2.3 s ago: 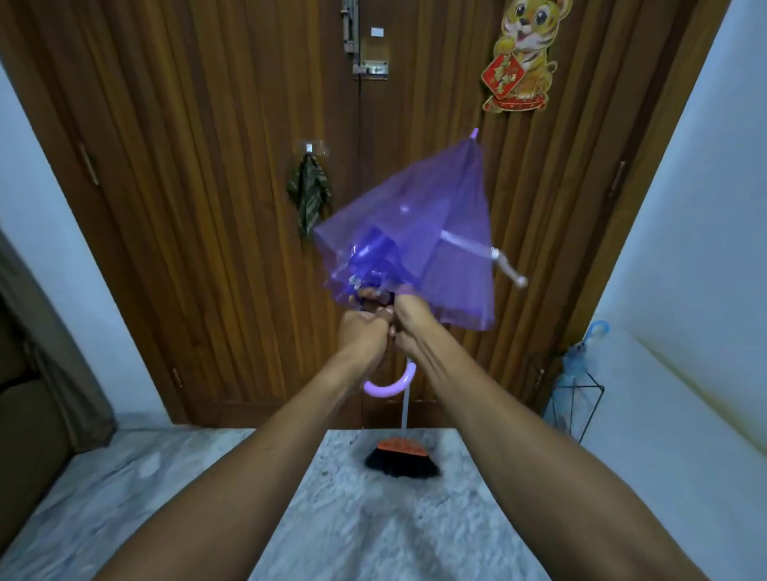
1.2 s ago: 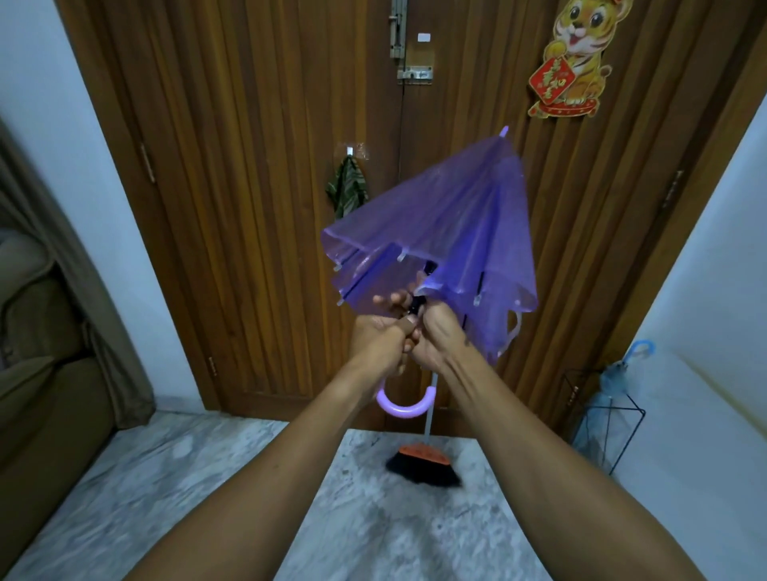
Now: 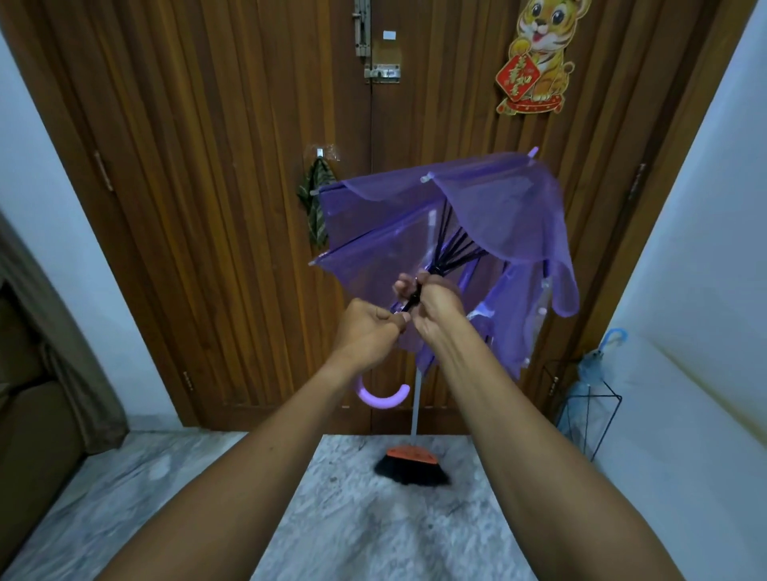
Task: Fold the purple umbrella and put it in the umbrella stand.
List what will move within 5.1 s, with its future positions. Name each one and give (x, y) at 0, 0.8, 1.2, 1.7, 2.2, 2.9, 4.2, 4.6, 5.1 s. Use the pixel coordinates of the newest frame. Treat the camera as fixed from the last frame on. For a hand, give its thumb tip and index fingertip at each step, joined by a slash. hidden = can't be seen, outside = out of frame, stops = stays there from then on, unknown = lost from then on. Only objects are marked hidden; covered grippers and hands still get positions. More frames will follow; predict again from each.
purple umbrella: (461, 240) (477, 236) (469, 238) (458, 256) (461, 256) (472, 260) (425, 162) (391, 171) (298, 204)
left hand: (406, 314)/(395, 344) (404, 311)/(378, 339) (392, 314)/(390, 332) (387, 318)/(372, 342) (394, 323)/(391, 343) (388, 305)/(383, 341) (364, 275)/(366, 320) (364, 221)/(337, 219) (343, 266)/(337, 262)
right hand: (418, 286)/(417, 277) (438, 249)/(422, 273) (411, 265)/(404, 284) (408, 273)/(401, 292) (410, 268)/(410, 287) (425, 264)/(418, 279) (370, 222)/(387, 218) (382, 279)/(381, 240) (374, 263)/(378, 243)

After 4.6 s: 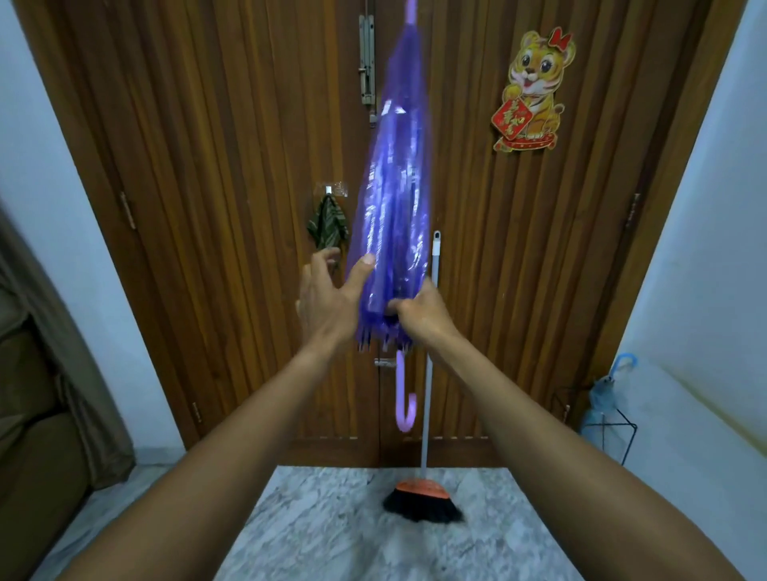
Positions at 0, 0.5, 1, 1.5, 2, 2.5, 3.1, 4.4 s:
purple umbrella: (395, 210) (310, 241) (325, 250) (306, 298) (253, 354) (252, 352) (253, 361) (263, 365)
left hand: (371, 256)/(346, 254) (352, 297)/(346, 293) (366, 283)/(372, 280) (365, 358)/(353, 297) (325, 353)/(332, 319) (330, 355)/(331, 308) (332, 347)/(331, 302) (325, 338)/(311, 309)
right hand: (388, 309)/(387, 273) (381, 294)/(384, 276) (361, 309)/(368, 276) (381, 332)/(378, 291) (378, 312)/(378, 304) (371, 332)/(382, 302) (379, 328)/(385, 323) (374, 322)/(378, 330)

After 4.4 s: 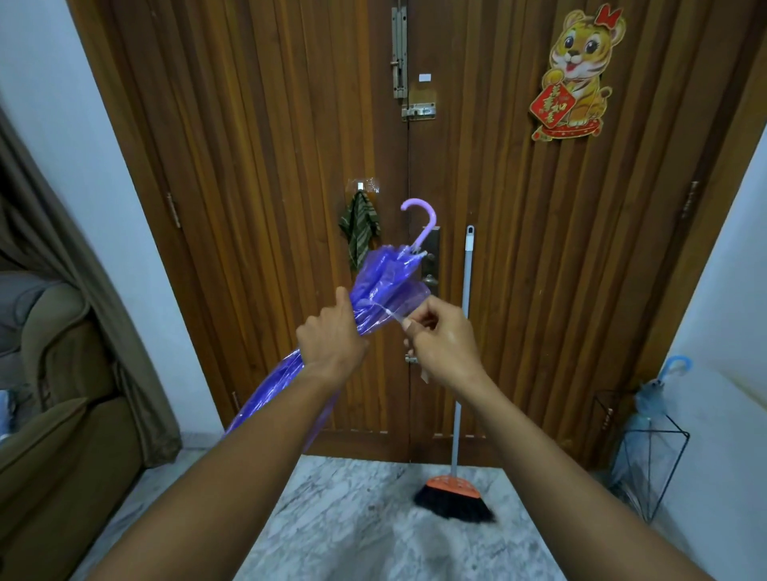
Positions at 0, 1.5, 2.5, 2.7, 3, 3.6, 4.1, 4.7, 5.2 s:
purple umbrella: (297, 359) (351, 392) (398, 372) (395, 387) (362, 384) (397, 375) (365, 406) (388, 409) (367, 400)
left hand: (356, 335)/(343, 305) (380, 329)/(368, 298) (418, 361)/(428, 343) (413, 361)/(414, 344) (378, 357)/(377, 344) (420, 356)/(422, 335) (389, 385)/(395, 369) (428, 376)/(423, 347) (401, 392)/(398, 368)
right hand: (406, 319)/(410, 328) (390, 306)/(397, 322) (408, 320)/(415, 282) (385, 312)/(404, 289) (397, 308)/(428, 321) (402, 318)/(410, 299) (398, 333)/(404, 337) (389, 328)/(402, 314) (410, 342)/(407, 342)

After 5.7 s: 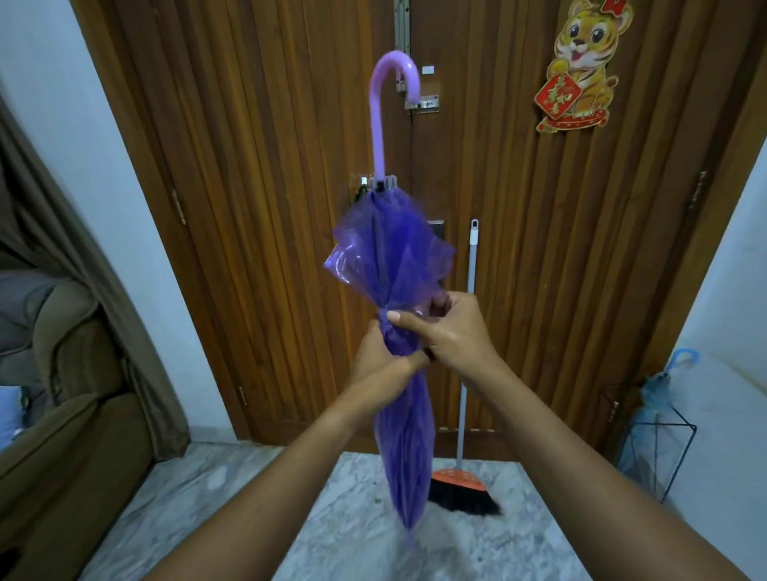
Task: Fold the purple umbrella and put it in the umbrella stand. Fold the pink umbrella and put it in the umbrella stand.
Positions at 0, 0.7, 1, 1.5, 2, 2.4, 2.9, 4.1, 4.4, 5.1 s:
purple umbrella: (401, 341) (388, 356) (404, 360) (497, 355) (590, 331) (610, 282) (660, 261) (640, 371) (637, 369) (633, 368)
left hand: (427, 357)/(422, 323) (399, 325)/(405, 345) (399, 298)/(422, 348) (464, 300)/(485, 360) (540, 284)/(555, 341) (580, 281)/(578, 279) (656, 257)/(658, 251) (626, 387)/(623, 385) (624, 385)/(619, 378) (474, 411)/(464, 407)
right hand: (393, 315)/(407, 314) (412, 310)/(411, 308) (427, 316)/(417, 312) (484, 322)/(482, 324) (548, 310)/(538, 293) (596, 276)/(592, 269) (663, 263)/(666, 252) (639, 391)/(638, 387) (638, 389)/(640, 385) (482, 404)/(476, 398)

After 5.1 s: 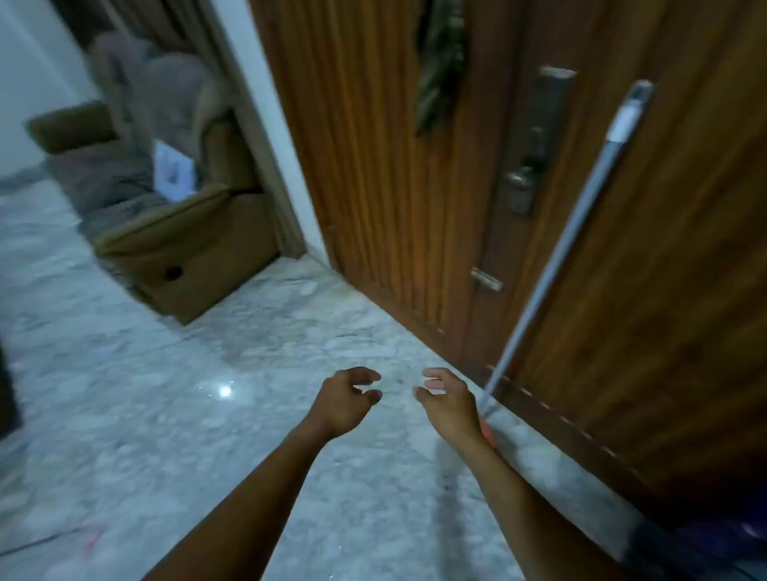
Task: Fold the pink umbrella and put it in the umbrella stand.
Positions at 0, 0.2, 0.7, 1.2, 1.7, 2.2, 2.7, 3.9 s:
pink translucent umbrella: (30, 543) (30, 543) (30, 543) (30, 543) (30, 543) outside outside outside
left hand: (380, 392)/(381, 378) (124, 453)/(131, 437) outside outside (14, 554)/(17, 554) outside outside outside
right hand: (414, 390)/(418, 377) (205, 430)/(206, 419) outside outside (8, 547)/(6, 548) outside outside outside

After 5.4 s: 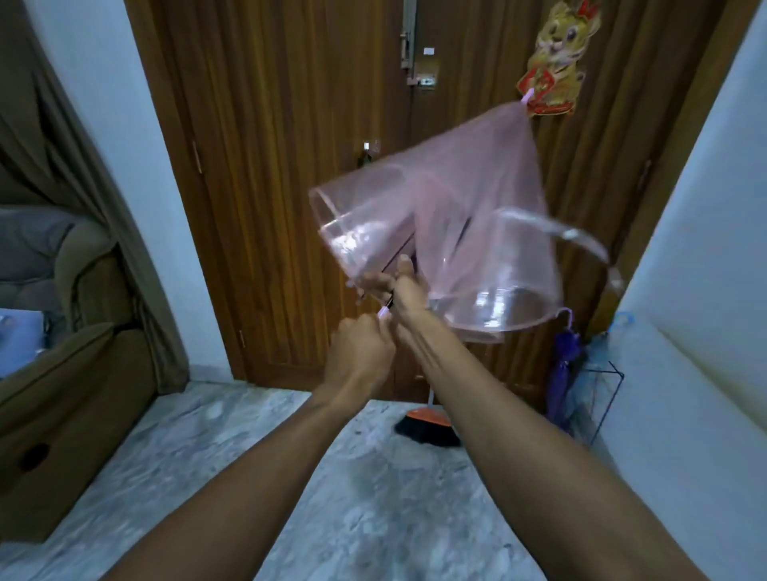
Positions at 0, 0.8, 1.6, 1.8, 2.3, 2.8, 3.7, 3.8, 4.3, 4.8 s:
pink translucent umbrella: (449, 228) (352, 184) (383, 135) (363, 159) (236, 233) (219, 251) (270, 305) (267, 306) (269, 313) (288, 303)
left hand: (384, 306)/(381, 338) (316, 274)/(319, 314) (346, 264)/(361, 303) (316, 246)/(305, 223) (305, 259)/(291, 243) (305, 262)/(299, 256) (303, 273)/(288, 262) (301, 274)/(286, 261) (304, 277)/(289, 266) (313, 277)/(317, 269)
right hand: (398, 268)/(363, 278) (380, 257)/(371, 270) (361, 222)/(376, 204) (373, 244)/(380, 214) (349, 280)/(337, 260) (329, 243)/(321, 239) (340, 268)/(330, 261) (335, 261)/(327, 263) (337, 266)/(327, 268) (352, 269)/(359, 276)

